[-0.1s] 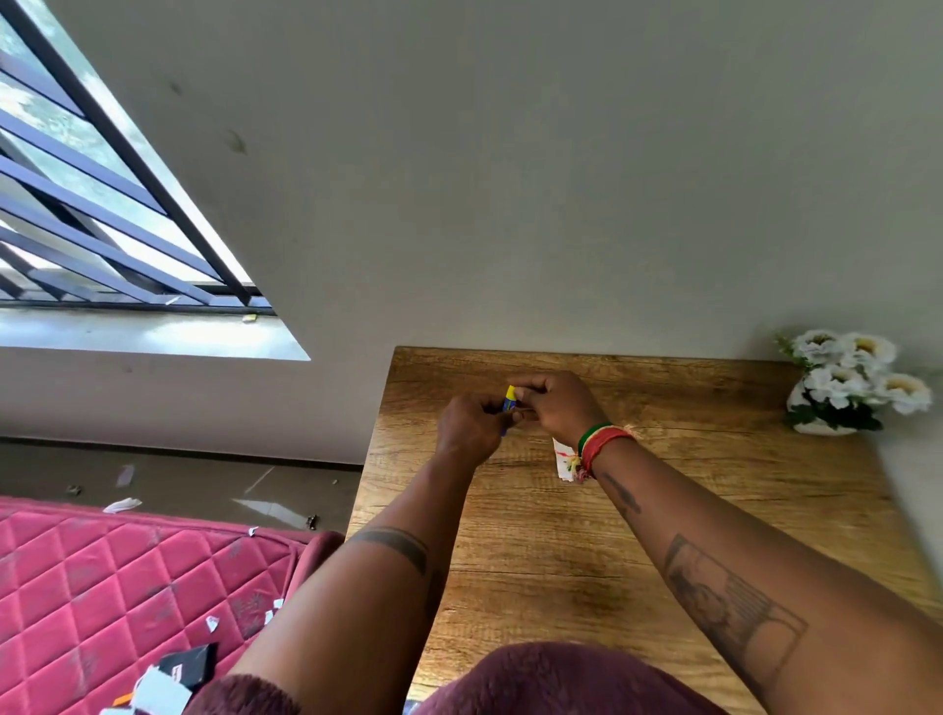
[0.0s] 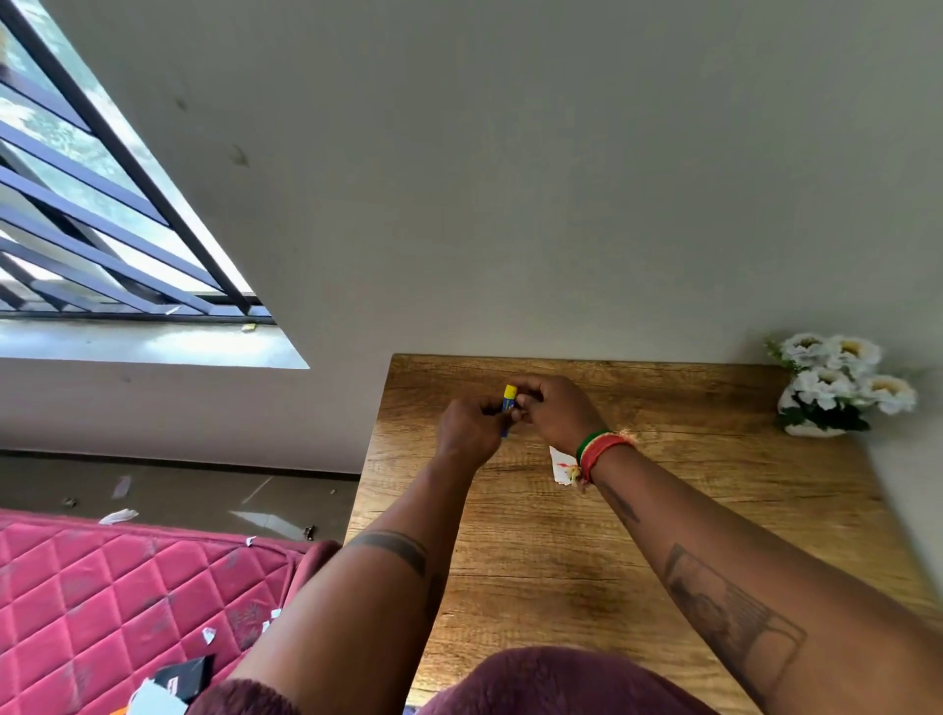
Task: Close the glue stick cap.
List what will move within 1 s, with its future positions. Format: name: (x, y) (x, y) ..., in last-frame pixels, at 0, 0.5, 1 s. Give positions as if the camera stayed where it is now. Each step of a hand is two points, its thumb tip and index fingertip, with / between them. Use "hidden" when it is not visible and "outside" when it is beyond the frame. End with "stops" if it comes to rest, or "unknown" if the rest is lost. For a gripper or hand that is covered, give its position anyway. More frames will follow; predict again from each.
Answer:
blue glue stick with yellow cap: (508, 401) (549, 388) (555, 379)
left hand: (521, 409)/(517, 408) (558, 396)/(558, 396) (570, 390)/(563, 382)
right hand: (524, 398)/(512, 376) (544, 422)/(546, 367) (558, 404)/(558, 369)

